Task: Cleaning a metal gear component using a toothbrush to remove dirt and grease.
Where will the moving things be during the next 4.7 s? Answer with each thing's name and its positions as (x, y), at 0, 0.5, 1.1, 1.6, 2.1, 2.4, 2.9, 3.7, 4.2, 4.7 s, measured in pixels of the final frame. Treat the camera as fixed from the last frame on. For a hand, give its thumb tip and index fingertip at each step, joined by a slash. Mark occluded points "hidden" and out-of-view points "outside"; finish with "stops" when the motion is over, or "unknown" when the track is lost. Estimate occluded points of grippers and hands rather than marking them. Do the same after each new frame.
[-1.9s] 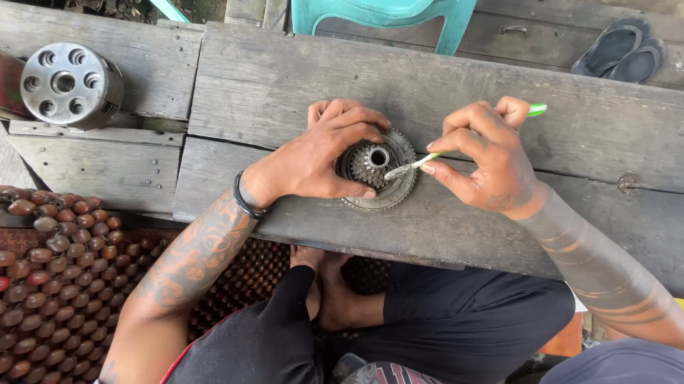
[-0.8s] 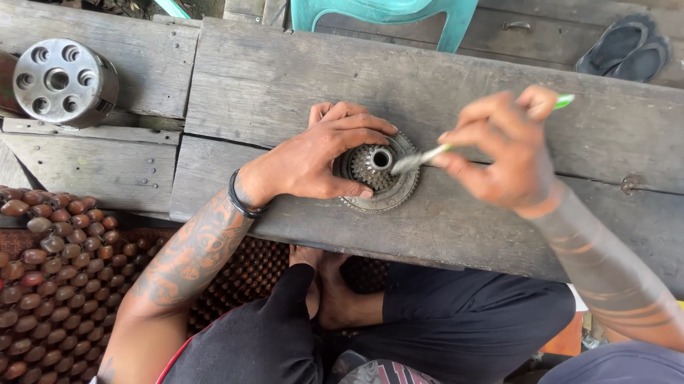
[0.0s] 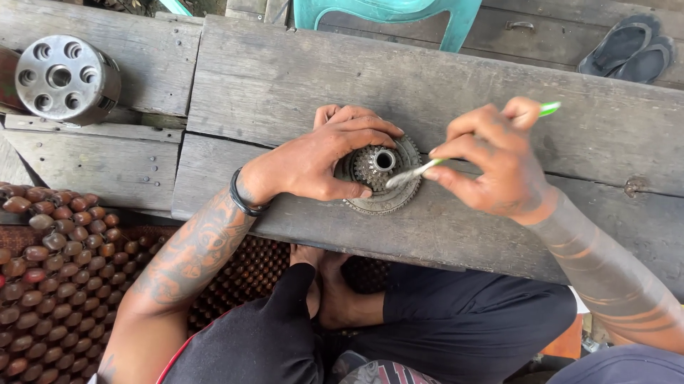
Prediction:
green and white toothbrush: (442, 159) (438, 165) (448, 158) (433, 173) (462, 143) (438, 166) (467, 138) (437, 170) (425, 176) (412, 195)
left hand: (367, 195)/(394, 153) (371, 201)/(383, 149) (369, 199)/(383, 149) (368, 200)/(383, 149) (369, 199)/(385, 150) (364, 198)/(394, 155) (348, 197)/(390, 159) (352, 196)/(385, 157) (349, 197)/(386, 157) (355, 197)/(387, 156)
right hand: (424, 170)/(434, 155) (419, 176)/(430, 165) (426, 174)/(439, 159) (411, 192)/(418, 179) (441, 156)/(451, 146) (421, 180)/(431, 171) (447, 152)/(453, 146) (411, 182)/(422, 169) (408, 187)/(417, 171) (405, 200)/(409, 192)

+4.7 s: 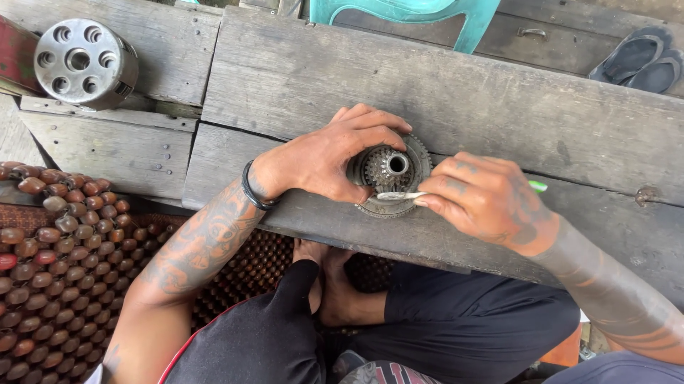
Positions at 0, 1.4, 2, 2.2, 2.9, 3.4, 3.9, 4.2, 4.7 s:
green and white toothbrush: (425, 194) (470, 157) (450, 169) (442, 176) (432, 187) (445, 190) (443, 184) stops
right hand: (419, 198)/(423, 191) (458, 167)/(461, 159) (433, 174)/(438, 172) (422, 183)/(428, 179) (413, 193)/(417, 188) (429, 200)/(432, 190) (432, 189)/(436, 179) stops

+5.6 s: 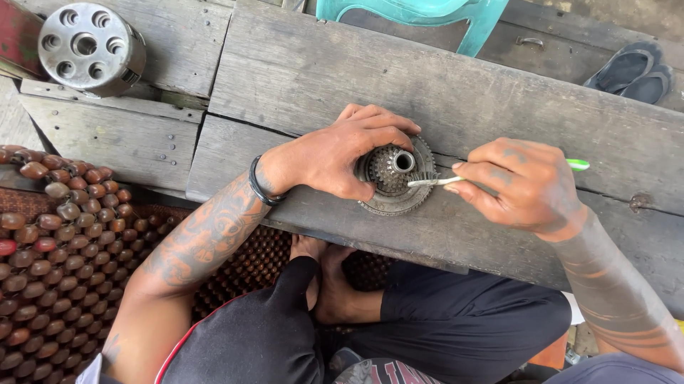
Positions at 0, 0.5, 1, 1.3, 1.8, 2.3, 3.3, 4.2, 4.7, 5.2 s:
green and white toothbrush: (460, 179) (456, 183) (459, 181) (463, 178) (461, 180) (466, 176) (453, 178) (454, 175) (446, 185) (467, 172)
left hand: (368, 194)/(410, 159) (367, 193)/(410, 157) (369, 194)/(410, 159) (369, 193)/(409, 158) (369, 193)/(410, 158) (396, 212)/(410, 146) (378, 198)/(407, 160) (379, 200)/(407, 163) (393, 212)/(392, 152) (389, 207)/(398, 157)
right hand: (449, 183)/(459, 171) (445, 186)/(454, 176) (449, 183)/(461, 173) (451, 181)/(463, 171) (449, 185)/(457, 172) (454, 179)/(465, 168) (439, 187)/(450, 174) (443, 182)/(453, 170) (436, 191)/(443, 180) (443, 180)/(450, 172)

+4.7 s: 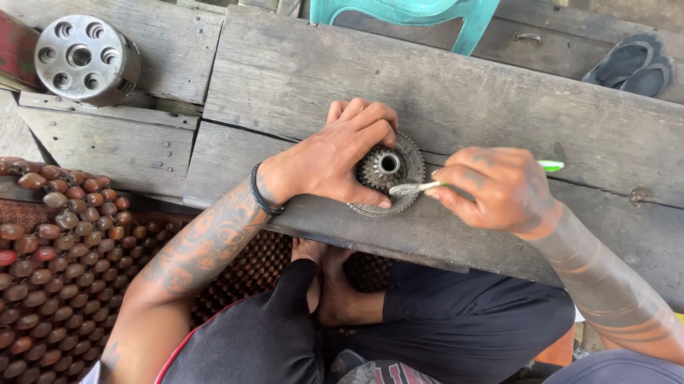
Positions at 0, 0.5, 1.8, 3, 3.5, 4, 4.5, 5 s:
green and white toothbrush: (440, 183) (462, 169) (605, 41) (591, 73) (467, 166) (442, 186) (450, 172) (465, 167)
left hand: (388, 211)/(386, 152) (385, 207)/(392, 156) (386, 205)/(387, 158) (389, 206)/(392, 159) (389, 205)/(390, 158) (374, 204)/(391, 157) stops
right hand: (430, 190)/(437, 179) (438, 179)/(445, 170) (561, 75)/outside (556, 69)/(578, 28) (466, 168)/(468, 155) (419, 195)/(421, 188) (430, 190)/(428, 184) (441, 184)/(439, 178)

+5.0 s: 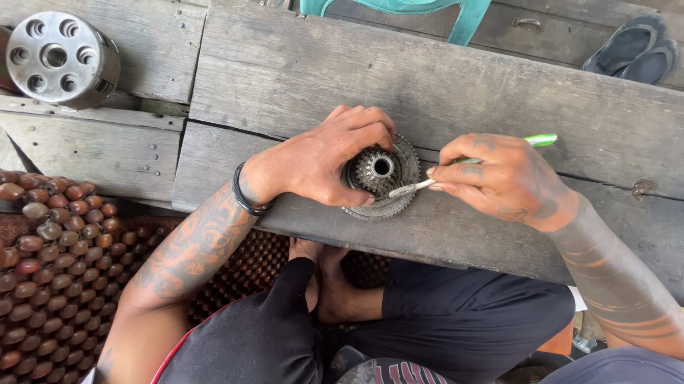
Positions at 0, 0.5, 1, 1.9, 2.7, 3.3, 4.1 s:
green and white toothbrush: (462, 164) (475, 148) (450, 177) (428, 193) (420, 207) (471, 153) (457, 149)
left hand: (367, 202)/(383, 159) (368, 203)/(382, 158) (368, 203)/(382, 158) (365, 197)/(382, 158) (364, 197)/(382, 157) (365, 198)/(381, 156) (382, 211)/(383, 155)
right hand: (437, 182)/(435, 176) (447, 169)/(443, 162) (425, 195)/(421, 185) (419, 200)/(419, 189) (401, 209)/(397, 202) (445, 173)/(441, 161) (446, 161)/(441, 149)

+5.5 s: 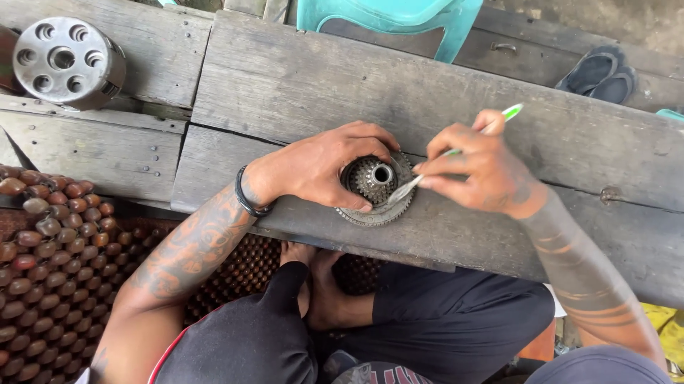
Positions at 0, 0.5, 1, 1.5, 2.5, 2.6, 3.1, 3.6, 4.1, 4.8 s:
green and white toothbrush: (450, 155) (455, 154) (463, 144) (443, 167) (444, 161) (442, 161) (456, 142) (422, 171) (429, 166) (451, 154)
left hand: (368, 210)/(388, 166) (366, 209)/(392, 171) (360, 209)/(392, 172) (354, 211)/(394, 177) (350, 209)/(389, 180) (351, 210)/(391, 179) (347, 208)/(397, 181) (351, 208)/(385, 175) (355, 210)/(384, 176) (354, 210)/(380, 172)
right hand: (417, 182)/(416, 177) (421, 182)/(419, 177) (435, 162)/(431, 155) (414, 196)/(413, 190) (425, 176)/(422, 164) (415, 185)/(411, 178) (424, 160)/(424, 155) (412, 175)/(413, 172) (425, 171)/(419, 165) (444, 155)/(445, 153)

